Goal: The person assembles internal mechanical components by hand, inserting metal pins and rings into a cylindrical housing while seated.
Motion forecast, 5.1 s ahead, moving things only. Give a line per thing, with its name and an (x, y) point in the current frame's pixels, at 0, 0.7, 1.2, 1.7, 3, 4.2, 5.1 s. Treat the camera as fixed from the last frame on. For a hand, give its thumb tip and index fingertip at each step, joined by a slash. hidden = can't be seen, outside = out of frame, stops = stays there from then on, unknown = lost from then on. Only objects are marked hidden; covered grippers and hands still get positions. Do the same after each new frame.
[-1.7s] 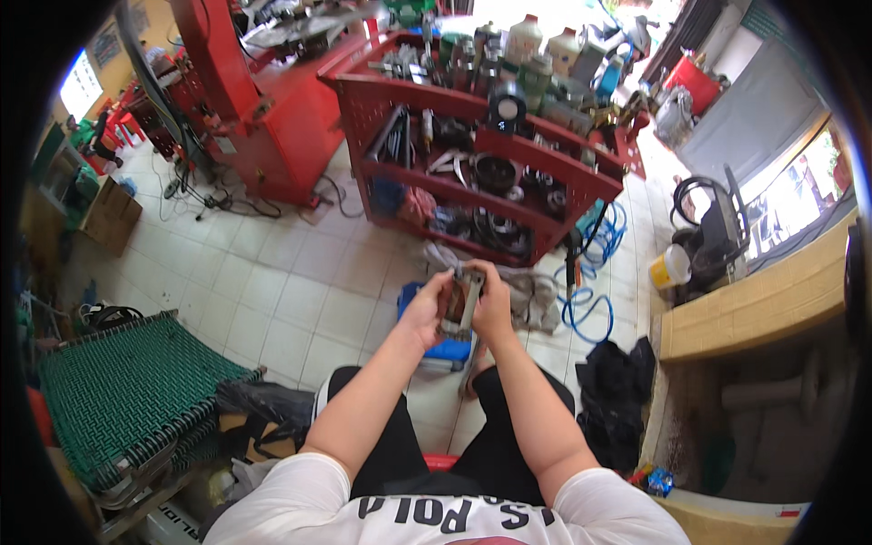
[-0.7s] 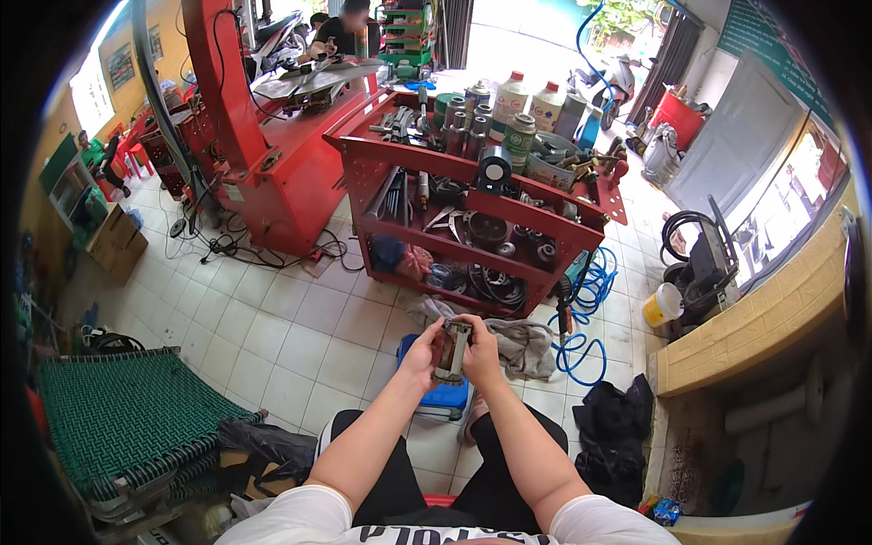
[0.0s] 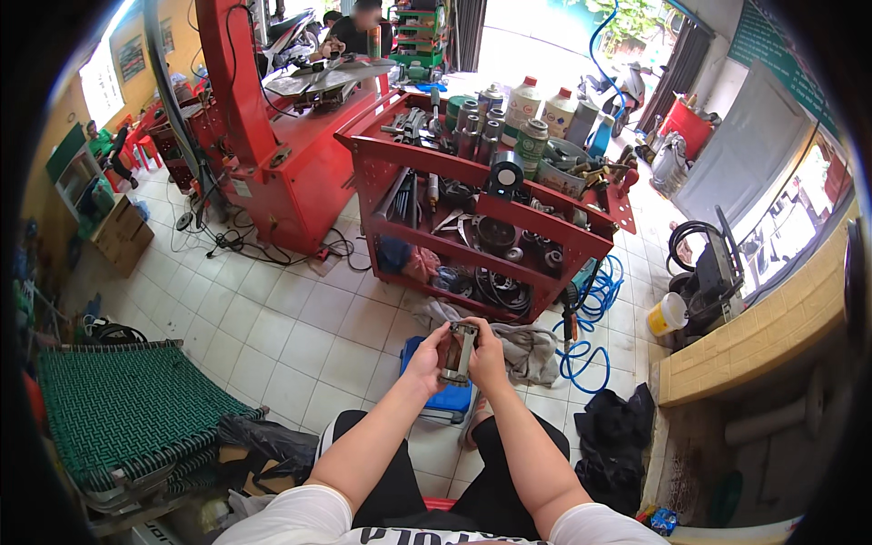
cylindrical metal housing: (458, 353) (457, 351) (448, 343) (428, 329) (434, 336) (444, 346) (440, 346)
left hand: (446, 322)/(460, 330) (445, 320)/(462, 334) (427, 313)/(445, 319) (404, 302)/(417, 308) (413, 304)/(419, 313) (435, 313)/(419, 326) (435, 312)/(415, 324)
right hand: (460, 334)/(465, 323) (458, 336)/(465, 322) (469, 332)/(473, 319) (486, 321)/(488, 313) (472, 324)/(473, 322) (466, 327)/(468, 323) (466, 328)/(455, 332)

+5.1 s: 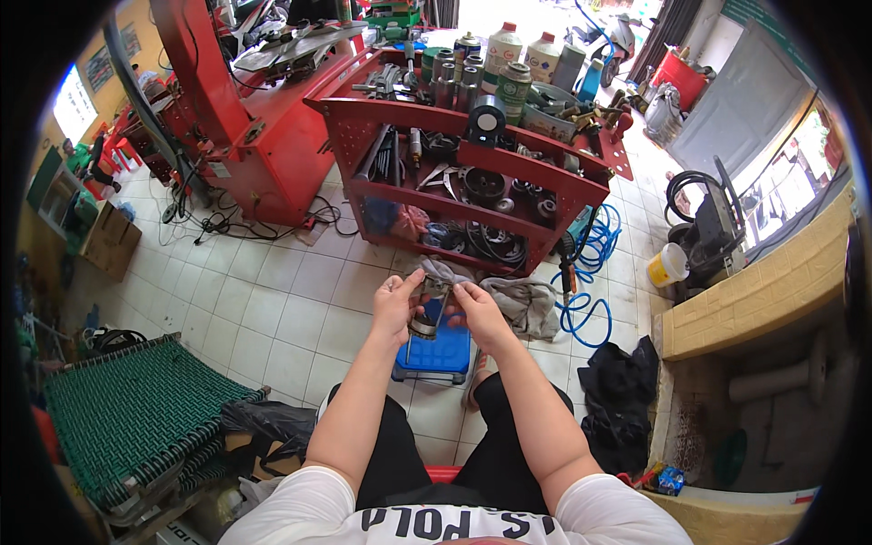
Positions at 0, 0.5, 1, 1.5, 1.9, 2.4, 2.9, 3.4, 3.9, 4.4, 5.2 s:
cylindrical metal housing: (429, 307) (437, 304) (433, 299) (436, 301) (427, 303) (426, 315) (436, 329) stops
left hand: (421, 271)/(401, 286) (426, 273)/(406, 290) (412, 270)/(400, 286) (413, 269)/(401, 286) (406, 270)/(410, 282) (415, 278)/(436, 288) (437, 286)/(438, 294) (440, 288)/(438, 297) stops
right hand: (455, 286)/(445, 290) (462, 284)/(446, 290) (447, 284)/(438, 287) (446, 288)/(454, 282) (454, 283)/(460, 279) (457, 280)/(462, 284) (452, 290)/(453, 286) (454, 290)/(455, 286) (456, 289)/(462, 293) stops

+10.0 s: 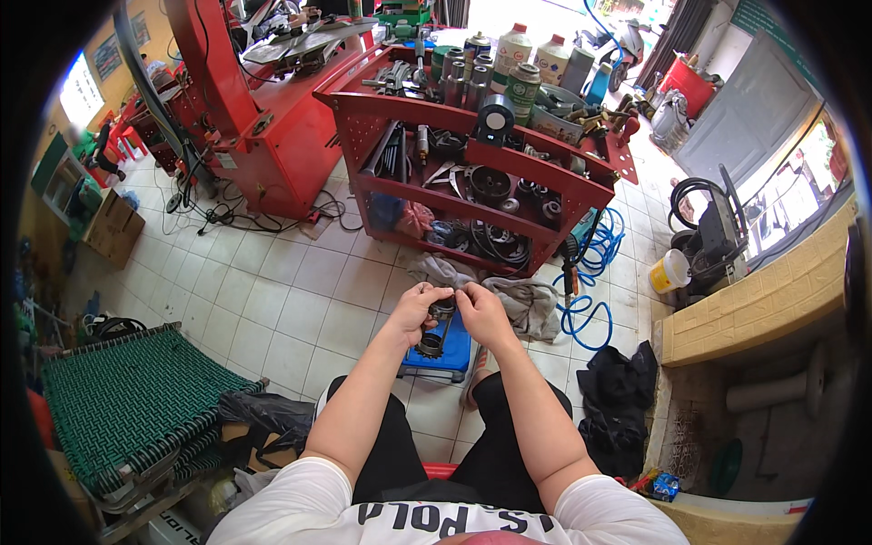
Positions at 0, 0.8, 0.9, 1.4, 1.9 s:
left hand: (449, 289)/(433, 292) (450, 288)/(433, 292) (449, 288)/(432, 292) (448, 288)/(432, 293) (417, 257)/(421, 278)
right hand: (459, 293)/(461, 296) (458, 295)/(462, 297) (457, 296)/(460, 296) (457, 295)/(461, 294) (472, 276)/(467, 274)

